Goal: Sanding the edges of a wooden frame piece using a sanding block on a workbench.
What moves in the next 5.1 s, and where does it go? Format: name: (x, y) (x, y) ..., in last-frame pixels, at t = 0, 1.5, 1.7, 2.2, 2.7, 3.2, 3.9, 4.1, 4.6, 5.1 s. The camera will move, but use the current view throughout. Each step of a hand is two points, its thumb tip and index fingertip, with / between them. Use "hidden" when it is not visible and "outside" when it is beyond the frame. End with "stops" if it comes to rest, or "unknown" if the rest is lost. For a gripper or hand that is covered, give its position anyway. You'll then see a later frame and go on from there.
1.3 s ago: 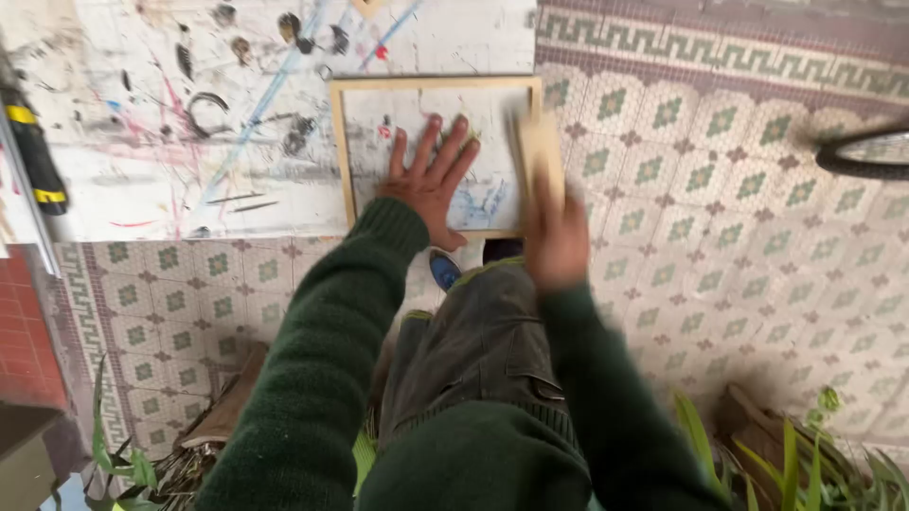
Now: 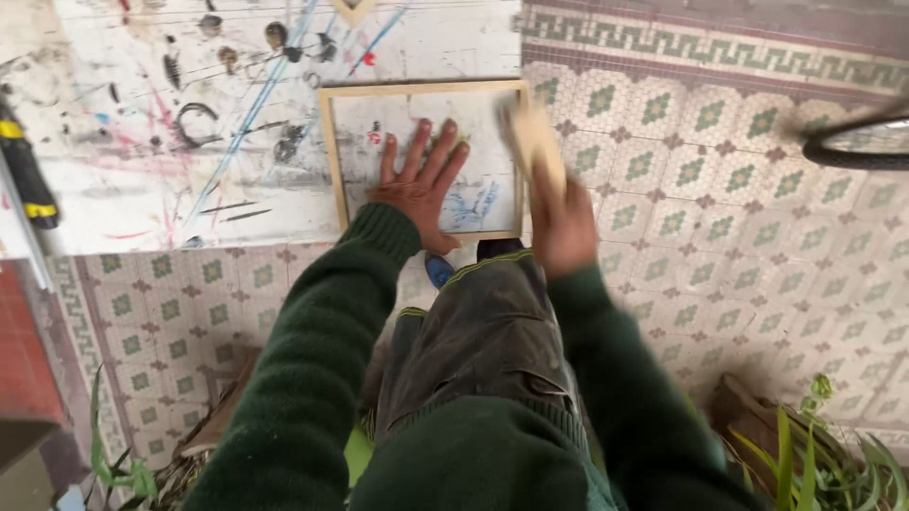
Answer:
wooden sanding block: (535, 149) (534, 229) (533, 193) (531, 119) (534, 114) (536, 118) (528, 191) (531, 65) (536, 145) (531, 217)
right hand: (536, 218)/(541, 185) (528, 259)/(538, 228) (528, 234)/(536, 203) (526, 183)/(539, 145) (530, 175)/(541, 137) (537, 191)/(547, 157) (532, 231)/(540, 199) (543, 135)/(549, 96) (547, 185)/(550, 146) (546, 211)/(548, 177)

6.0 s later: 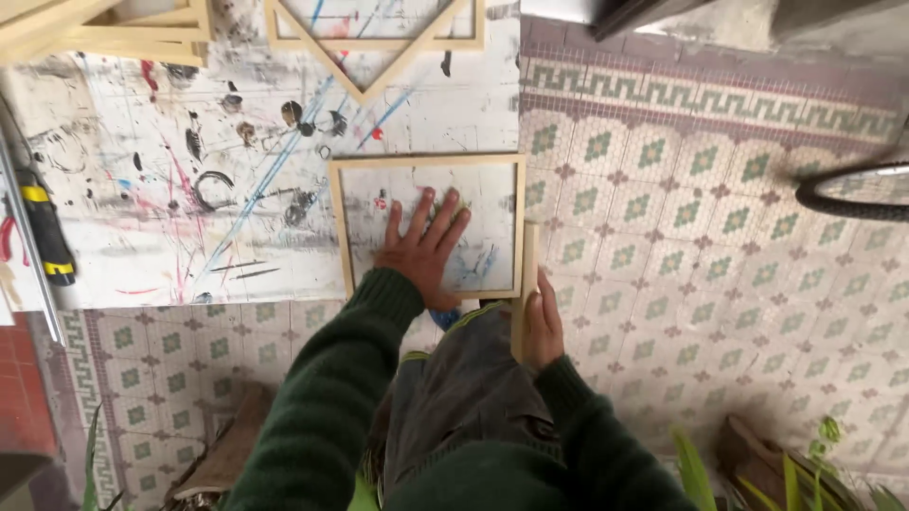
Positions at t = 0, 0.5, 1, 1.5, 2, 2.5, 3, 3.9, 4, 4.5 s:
wooden sanding block: (525, 288) (534, 243) (529, 191) (527, 144) (534, 135) (533, 172) (528, 239) (523, 187) (522, 279) (523, 303)
rectangular wooden frame: (428, 227) (434, 227) (423, 222) (424, 225) (426, 224) (423, 209) (427, 212) (429, 212) (427, 216) (426, 221)
right hand: (539, 281)/(535, 250) (545, 243)/(536, 217) (537, 224)/(545, 195) (533, 193)/(540, 159) (531, 204)/(541, 170) (534, 232)/(547, 199) (531, 278)/(533, 252) (519, 253)/(524, 220) (523, 294)/(532, 273) (522, 319)/(527, 292)

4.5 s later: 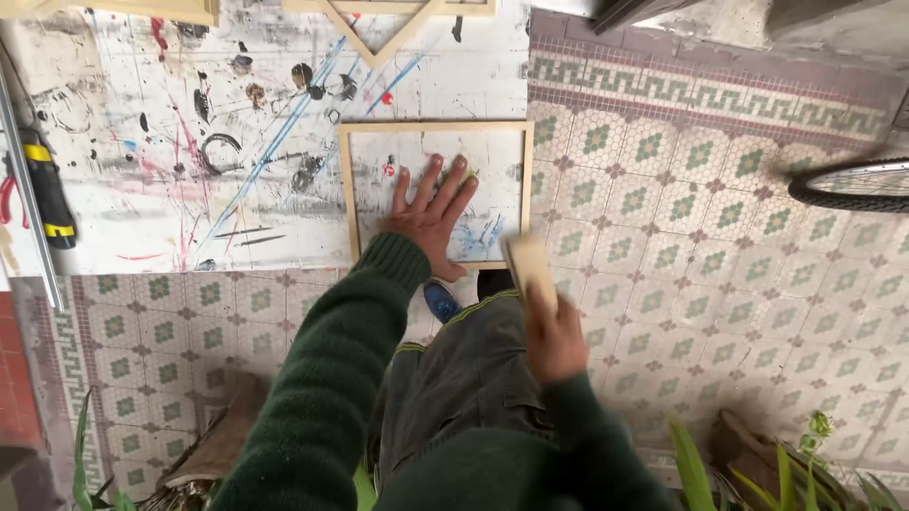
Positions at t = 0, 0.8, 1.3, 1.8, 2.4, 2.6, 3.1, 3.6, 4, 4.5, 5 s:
wooden sanding block: (531, 281) (540, 139) (540, 142) (539, 126) (530, 195) (534, 228) (537, 185) (529, 243) (532, 230) (521, 245) (524, 252)
rectangular wooden frame: (436, 196) (437, 196) (438, 193) (438, 191) (437, 194) (442, 195) (437, 192) (439, 203) (440, 206) (419, 216) (432, 223)
paint-stained white workbench: (266, 135) (266, 135) (266, 135) (266, 135) (266, 135) (266, 135) (266, 135) (266, 135) (266, 135) (250, 122) (262, 124)
left hand: (459, 278)/(470, 177) (459, 278)/(471, 180) (458, 277)/(471, 178) (459, 277)/(469, 178) (460, 274)/(471, 177) (458, 280)/(470, 184) (464, 280)/(469, 182) (461, 289)/(467, 189) (230, 301)/(198, 300) (155, 263)/(148, 250) (152, 247)/(150, 236)
right hand: (530, 297)/(536, 269) (533, 197)/(541, 158) (536, 203)/(544, 166) (533, 184)/(545, 149) (519, 230)/(536, 200) (523, 249)/(537, 215) (544, 204)/(551, 174) (514, 258)/(535, 218) (512, 248)/(540, 202) (501, 263)/(529, 217) (498, 269)/(529, 226)

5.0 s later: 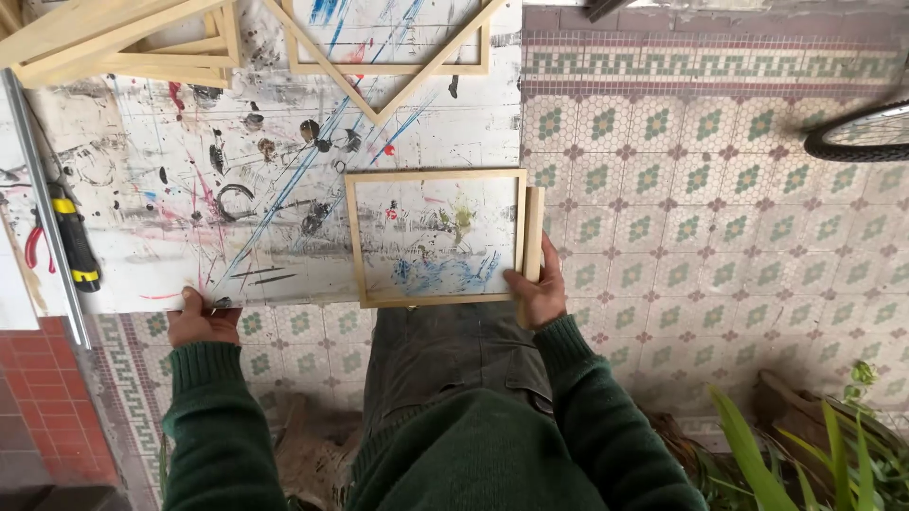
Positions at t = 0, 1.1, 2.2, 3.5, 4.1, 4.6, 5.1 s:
wooden sanding block: (531, 253) (563, 275) (539, 247) (534, 253) (536, 224) (543, 161) (539, 142)
rectangular wooden frame: (438, 237) (437, 231) (464, 208) (457, 208) stops
paint-stained white workbench: (267, 156) (289, 163) stops
left hand: (185, 286)/(181, 276) (365, 256)/(370, 249) (495, 278)/(488, 204) (477, 282)/(480, 203) (463, 296)/(478, 212) (472, 288)/(482, 210) (468, 296)/(477, 211)
right hand: (507, 272)/(533, 226) (551, 286)/(571, 256) (526, 260)/(551, 209) (541, 245)/(549, 207) (541, 224)/(545, 196) (543, 197)/(553, 166) (538, 173)/(552, 138)

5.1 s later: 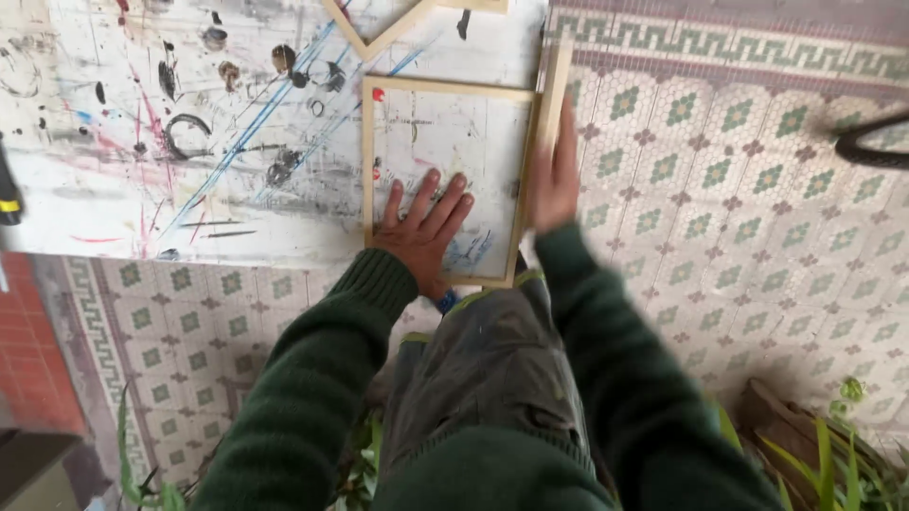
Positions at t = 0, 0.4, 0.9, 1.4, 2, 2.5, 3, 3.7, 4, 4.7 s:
wooden sanding block: (550, 121) (537, 174) (539, 165) (532, 129) (545, 122) (533, 216) (522, 272) (545, 131) (527, 261) (551, 146)
rectangular wooden frame: (447, 182) (455, 167) (449, 176) (446, 177) (447, 162) (451, 172) (451, 173) (444, 171) (452, 176) (455, 163)
right hand: (545, 158)/(567, 117) (539, 210)/(558, 173) (527, 205)/(555, 166) (519, 184)/(535, 137) (532, 203)/(547, 163) (528, 250)/(540, 219) (523, 285)/(534, 256) (536, 189)/(548, 151) (519, 281)/(526, 246) (534, 203)/(546, 166)

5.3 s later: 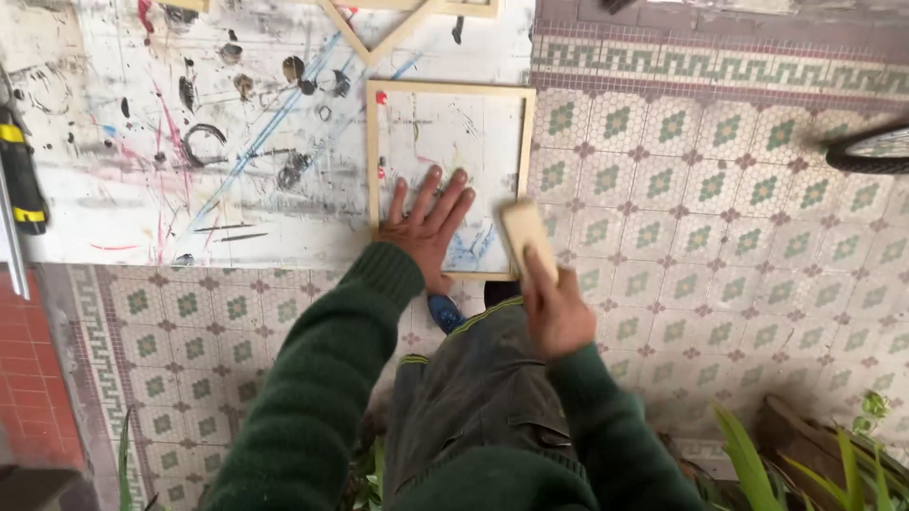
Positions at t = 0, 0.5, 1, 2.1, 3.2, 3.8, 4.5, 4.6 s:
wooden sanding block: (530, 251) (527, 257) (533, 258) (540, 129) (533, 188) (525, 280) (540, 131) (551, 91)
left hand: (445, 283)/(468, 181) (445, 284)/(467, 187) (450, 293)/(469, 192) (449, 282)/(474, 188) (447, 298)/(473, 201) (446, 288)/(468, 188) (452, 296)/(468, 197) (452, 304)/(464, 202)
right hand: (532, 268)/(540, 233) (531, 270)/(538, 236) (535, 270)/(539, 235) (537, 179)/(545, 138) (528, 233)/(543, 196) (521, 284)/(532, 253) (544, 162)/(553, 124) (559, 139)/(570, 99)

